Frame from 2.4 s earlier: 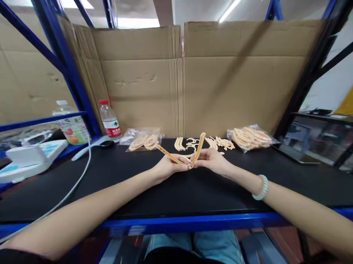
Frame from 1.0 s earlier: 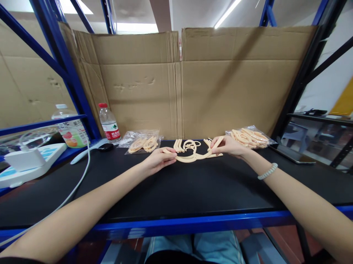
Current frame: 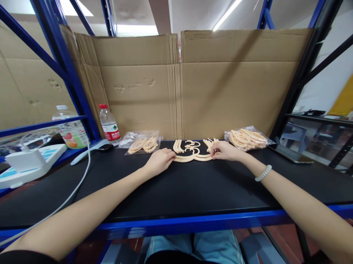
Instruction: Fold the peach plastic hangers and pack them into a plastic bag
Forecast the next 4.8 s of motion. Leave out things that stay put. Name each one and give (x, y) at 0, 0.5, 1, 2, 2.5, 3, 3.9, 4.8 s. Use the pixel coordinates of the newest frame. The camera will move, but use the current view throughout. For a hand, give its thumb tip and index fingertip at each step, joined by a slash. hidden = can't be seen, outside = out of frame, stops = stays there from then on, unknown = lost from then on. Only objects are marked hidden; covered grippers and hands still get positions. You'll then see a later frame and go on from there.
left hand: (173, 158)/(175, 160) (173, 157)/(178, 155) (172, 158)/(179, 157) (172, 157)/(177, 156) (171, 154)/(173, 152) (170, 153)/(172, 153) (168, 160)/(172, 155) (168, 159)/(172, 156)
right hand: (213, 157)/(213, 158) (212, 157)/(210, 157) (201, 158)/(194, 156) (205, 159)/(202, 158) (209, 148)/(206, 149) (214, 141)/(211, 144) (216, 143)/(214, 146) (214, 155)/(212, 154)

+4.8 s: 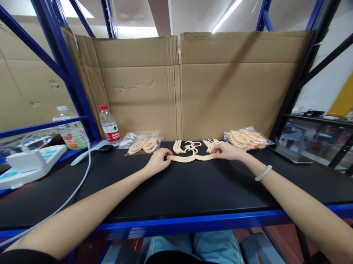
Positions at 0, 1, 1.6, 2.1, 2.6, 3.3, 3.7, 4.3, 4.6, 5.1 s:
peach plastic hanger arm: hidden (175, 147) (175, 145) (179, 143) (182, 158) (179, 161) (179, 162) (180, 163) (180, 164) (178, 161)
peach plastic hanger hook: hidden (189, 143) (196, 133) (210, 132) (199, 148) stops
left hand: (168, 159)/(172, 156) (172, 146)/(173, 143) (176, 145)/(175, 143) (180, 145)/(181, 140) (189, 159)/(184, 158) (192, 166)/(185, 163) stops
right hand: (214, 156)/(211, 154) (198, 145)/(195, 145) (199, 134)/(199, 135) (211, 137)/(209, 137) (200, 148)/(200, 149) (197, 154)/(198, 156) (197, 159)/(198, 158) (194, 162)/(195, 164) (193, 163)/(195, 163) (192, 162)/(195, 161)

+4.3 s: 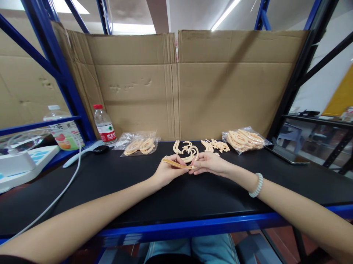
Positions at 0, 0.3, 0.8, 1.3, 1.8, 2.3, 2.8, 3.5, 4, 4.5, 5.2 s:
peach plastic hanger arm: (177, 164) (177, 166) (176, 162) (174, 158) (176, 156) (174, 157) (173, 156) (173, 156) (171, 158) stops
peach plastic hanger hook: (196, 152) (196, 152) (196, 151) (197, 148) (188, 153) (189, 153) (188, 153) (189, 153) (186, 156) hidden hidden
peach plastic hanger arm: hidden hidden (205, 144) (205, 144) (205, 144) (204, 143) (206, 145) (199, 138) (196, 146) (196, 150) (195, 153)
left hand: (190, 169)/(183, 168) (190, 169)/(184, 168) (191, 167)/(183, 166) (189, 163)/(181, 161) (192, 167)/(187, 162) (190, 162)/(188, 162) (190, 162)/(188, 162) (189, 163)/(186, 162) (190, 167)/(186, 164) (190, 170)/(187, 166) (190, 173)/(187, 168)
right hand: (191, 164)/(192, 165) (191, 165)/(193, 165) (190, 164)/(193, 162) (190, 162)/(192, 161) (195, 152)/(193, 152) (206, 150)/(204, 151) (205, 144)/(204, 147) (201, 144)/(202, 141) (192, 160)/(192, 156) (192, 165)/(187, 161) (192, 170)/(188, 166)

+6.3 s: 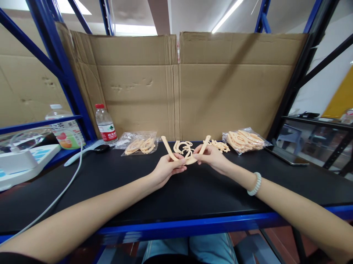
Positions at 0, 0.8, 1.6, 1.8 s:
peach plastic hanger arm: (172, 155) (183, 159) stops
peach plastic hanger hook: (188, 151) (198, 149) (195, 151) (194, 152)
peach plastic hanger arm: (202, 150) (206, 158) (203, 160) (201, 161)
left hand: (188, 160)/(183, 159) (173, 164)/(172, 167) (179, 168)/(183, 162) (180, 166)/(188, 163)
right hand: (194, 158)/(195, 155) (212, 163)/(213, 161) (204, 159)/(202, 158) (201, 160)/(196, 157)

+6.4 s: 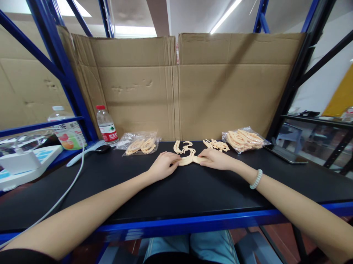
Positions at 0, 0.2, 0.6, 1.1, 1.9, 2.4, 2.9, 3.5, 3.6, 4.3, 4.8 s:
peach plastic hanger arm: (176, 147) (176, 147) (176, 147) (176, 146) (173, 142) (177, 160) (175, 163) (176, 163) (177, 163) (179, 166) (178, 162)
peach plastic hanger hook: (187, 144) (187, 144) (187, 144) (185, 144) (197, 134) (193, 148) (195, 152) (199, 149) (197, 150) stops
left hand: (177, 163)/(182, 161) (177, 161)/(182, 159) (173, 150)/(177, 147) (175, 146)/(175, 145) (174, 144)/(174, 139) (185, 162)/(179, 161) (186, 164)/(178, 164) (185, 165)/(181, 165) (185, 165)/(181, 166) (186, 167)/(184, 169) (185, 164)/(182, 164)

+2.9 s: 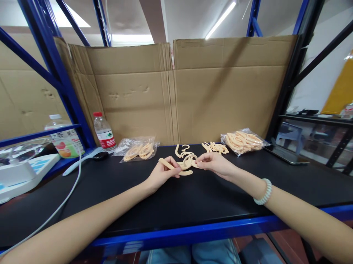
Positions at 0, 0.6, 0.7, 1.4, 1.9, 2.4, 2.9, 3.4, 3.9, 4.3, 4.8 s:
peach plastic hanger arm: (173, 169) (174, 169) (174, 169) (176, 172) (175, 168) (173, 164) (176, 164) (168, 161) stops
peach plastic hanger hook: (192, 157) (196, 154) (195, 155) (195, 158) (194, 157) (196, 154) (186, 160) (186, 158) (185, 160) (187, 158) (187, 158)
peach plastic hanger arm: (206, 147) (206, 147) (206, 147) (206, 147) (206, 147) (206, 147) (206, 147) (207, 149) (207, 150) (203, 149) (199, 143)
left hand: (184, 170)/(177, 169) (183, 170)/(179, 171) (183, 171)/(179, 172) (184, 173)/(182, 174) (183, 169)/(180, 170) (182, 163)/(177, 165) (193, 175)/(186, 174) (188, 170)/(185, 168) stops
right hand: (196, 165)/(197, 163) (193, 167)/(196, 166) (193, 167)/(195, 168) (191, 167)/(194, 169) (190, 168)/(194, 167) (191, 165)/(194, 165) (189, 164)/(191, 163) (182, 146)/(188, 148) (204, 148)/(207, 147) (205, 153)/(206, 153) (198, 146)/(199, 150)

